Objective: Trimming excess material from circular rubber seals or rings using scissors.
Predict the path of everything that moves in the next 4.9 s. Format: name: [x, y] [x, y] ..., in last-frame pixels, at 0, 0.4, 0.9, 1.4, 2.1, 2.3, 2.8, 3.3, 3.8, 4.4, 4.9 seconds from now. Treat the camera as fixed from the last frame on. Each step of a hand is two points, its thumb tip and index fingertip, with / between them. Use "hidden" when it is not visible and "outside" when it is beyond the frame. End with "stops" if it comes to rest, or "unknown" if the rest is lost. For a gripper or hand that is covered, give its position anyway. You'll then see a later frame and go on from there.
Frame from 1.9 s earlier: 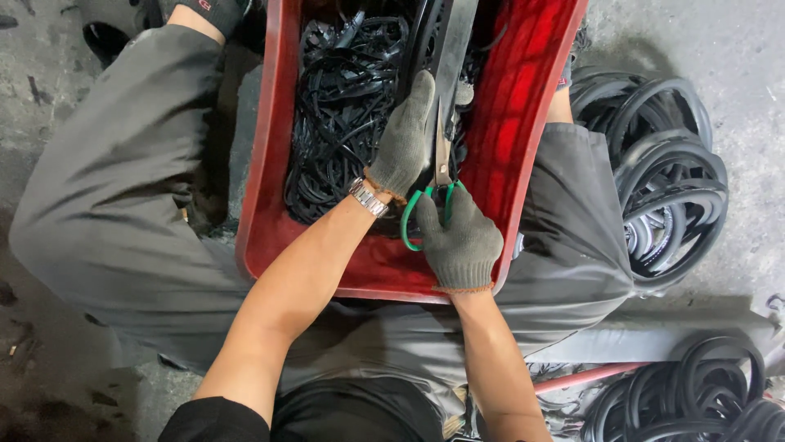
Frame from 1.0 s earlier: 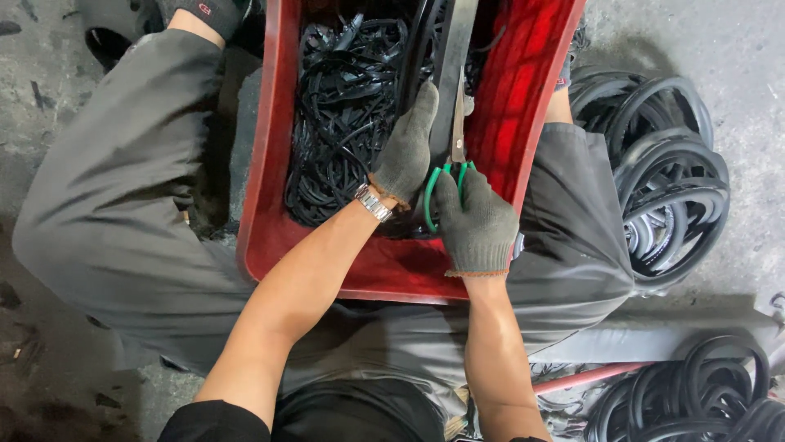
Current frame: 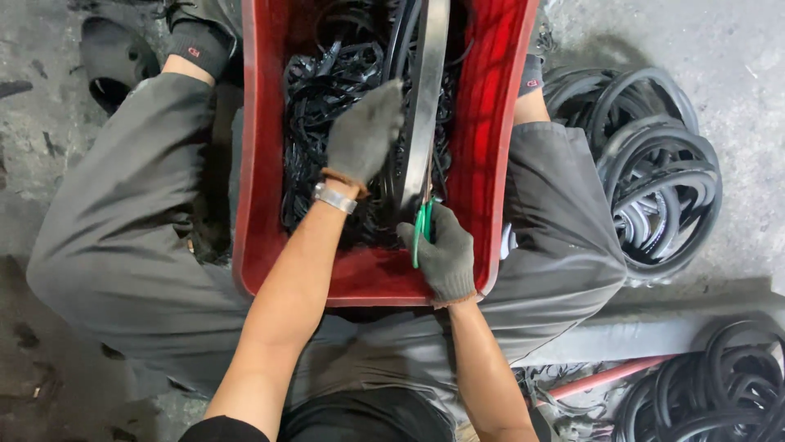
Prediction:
green-handled scissors: [426, 199] [399, 205] [448, 213] [500, 248] [584, 250] [593, 267] outside outside [581, 366] [571, 227] [693, 259]
black rubber seal ring: [415, 98] [381, 99] [353, 117] [326, 201] [369, 92] [361, 100] [592, 277] outside outside stops
black rubber seal ring: [657, 199] [657, 199] [657, 199] [657, 199] [657, 199] [657, 199] [657, 199] [657, 199] [657, 199] [632, 213] [674, 213]
left hand: [399, 80]/[401, 76] [375, 86]/[405, 90] [296, 292]/[362, 217] outside/[248, 349] [249, 194]/[235, 177] [223, 188]/[230, 156] [575, 410]/[592, 325] [396, 226]/[399, 175] [473, 263]/[469, 227] [435, 269]/[427, 241] [423, 260]/[418, 236]
right hand: [403, 227]/[423, 209] [385, 240]/[400, 213] [426, 225]/[426, 223] [494, 247]/[473, 207] [541, 243]/[549, 249] [571, 249]/[573, 264] [757, 437]/[738, 350] outside [581, 359]/[574, 366] [567, 235]/[576, 240] [665, 260]/[680, 264]

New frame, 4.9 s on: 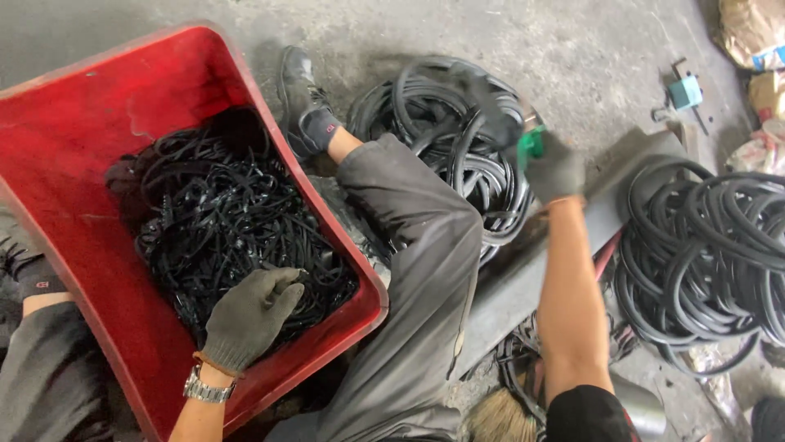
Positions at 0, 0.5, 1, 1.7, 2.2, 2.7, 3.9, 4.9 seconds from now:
green-handled scissors: [531, 133] [734, 179] [452, 122] [392, 162] [485, 171] [457, 202] [310, 225] [538, 210]
black rubber seal ring: [493, 113] [581, 104] [181, 195] [256, 236] [282, 171] [303, 239] [170, 262] [358, 204]
left hand: [299, 288]/[295, 274] [305, 274]/[301, 263] [251, 248]/[262, 216] [265, 212]/[279, 212] [189, 253]/[211, 263] [222, 228]/[256, 238] [247, 235]/[248, 219] [213, 209]/[181, 188]
right hand: [513, 149]/[531, 143] [685, 148]/[668, 133] [424, 172]/[417, 149] [388, 207]/[386, 186] [448, 228]/[429, 191] [444, 259]/[429, 251] [293, 265]/[305, 243] [512, 306]/[481, 264]

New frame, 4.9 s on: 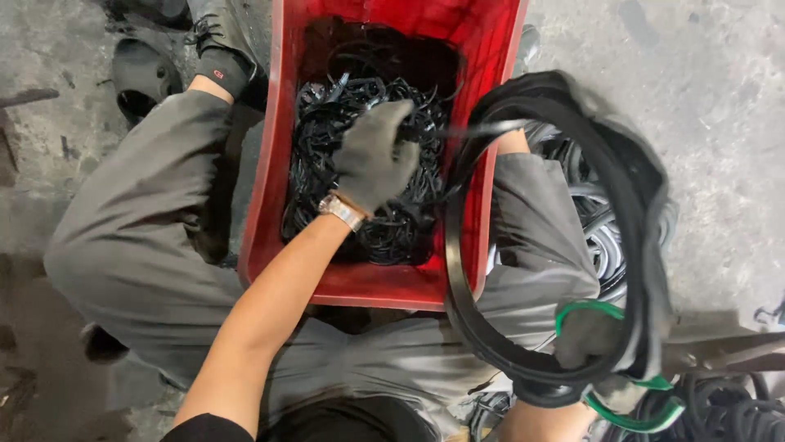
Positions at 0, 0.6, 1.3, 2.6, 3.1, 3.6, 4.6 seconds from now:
green-handled scissors: [681, 359] [634, 335] [543, 246] outside [718, 337] [481, 196] [591, 275]
black rubber seal ring: [554, 239] [525, 236] [440, 227] [657, 261] [543, 235] [410, 200] [415, 221]
left hand: [410, 140]/[406, 104] [486, 113]/[476, 140] [449, 173]/[429, 164] [358, 138]/[345, 116] [445, 197]/[450, 184] [405, 258]/[416, 230] [468, 198]/[448, 188]
right hand: [590, 411]/[578, 354] [562, 341]/[540, 256] [507, 266]/[499, 255] [673, 390]/[674, 347] [620, 315]/[620, 245] [493, 219]/[453, 195] [579, 272]/[549, 273]

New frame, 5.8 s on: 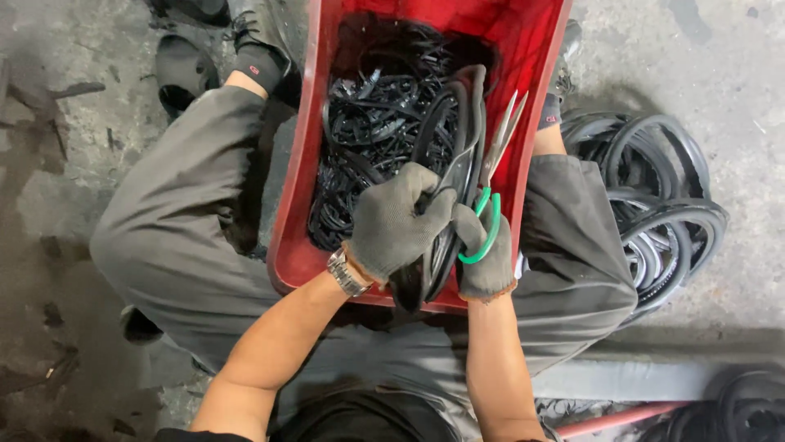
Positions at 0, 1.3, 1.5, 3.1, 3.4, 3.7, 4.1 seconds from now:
green-handled scissors: [486, 179] [656, 294] [636, 277] [508, 295] [551, 332] [586, 362] [639, 409]
black rubber seal ring: [442, 190] [523, 255] [515, 233] [441, 240] [470, 250] [496, 259] [536, 274]
strip of excess black rubber: hidden [466, 114] [490, 130] [426, 103] [414, 94] [437, 103] [509, 130]
left hand: [454, 195]/[438, 188] [424, 124]/[418, 122] [464, 140]/[446, 85] outside/[426, 18] outside/[351, 18] [423, 17]/outside [530, 155]/[543, 103]
right hand: [460, 210]/[463, 190] [551, 308]/[538, 280] [542, 319]/[531, 287] [472, 311]/[458, 297] unknown

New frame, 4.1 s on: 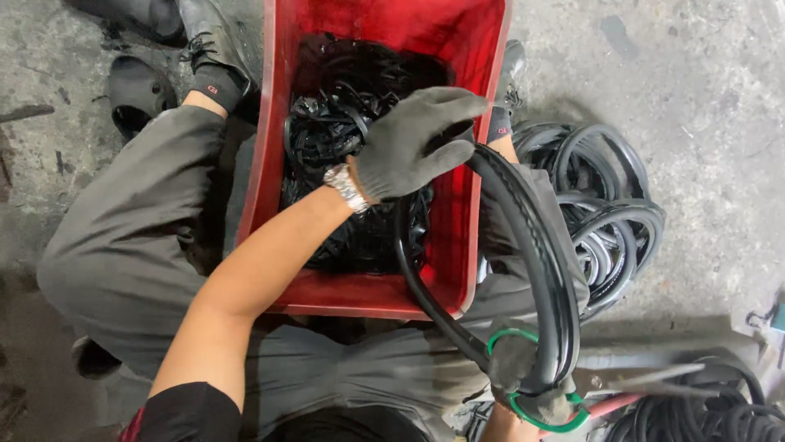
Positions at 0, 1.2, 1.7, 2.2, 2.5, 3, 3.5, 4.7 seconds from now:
green-handled scissors: [589, 387] [510, 308] [528, 340] [554, 374] [555, 365] [588, 390] [512, 287] [493, 296]
black rubber seal ring: [487, 264] [421, 245] [431, 246] [442, 269] [448, 263] [468, 261] [445, 231] [431, 234]
strip of excess black rubber: [454, 129] [408, 137] [388, 142] [363, 147] [391, 146] [317, 86] hidden hidden
left hand: [474, 151]/[484, 103] [385, 17]/[383, 59] unknown
right hand: outside/[468, 431] [479, 308]/[475, 296] [502, 351]/[485, 331] outside [517, 426]/[498, 400] [546, 401]/[529, 379] [492, 300]/[463, 271] [461, 303]/[455, 277]

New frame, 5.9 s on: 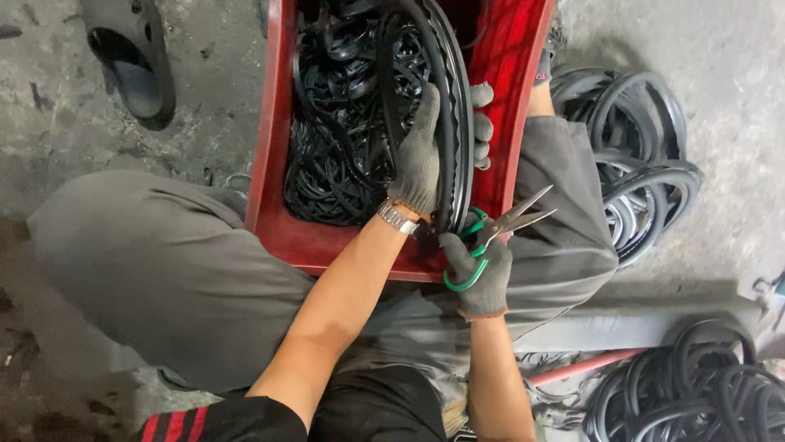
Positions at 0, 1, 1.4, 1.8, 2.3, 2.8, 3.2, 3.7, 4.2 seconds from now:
green-handled scissors: [494, 228] [504, 236] [477, 228] [471, 218] [468, 214] [470, 214] [474, 214] stops
black rubber seal ring: [427, 110] [448, 99] stops
left hand: [426, 90]/[487, 97] [452, 81]/[511, 88] [455, 75]/[510, 89] [463, 75]/[516, 91] [461, 73]/[513, 89] [460, 70]/[511, 90] [459, 72]/[510, 93] stops
right hand: [445, 237]/[454, 222] [486, 260]/[502, 253] [467, 252]/[485, 246] [457, 243]/[477, 246] [454, 236]/[477, 237] stops

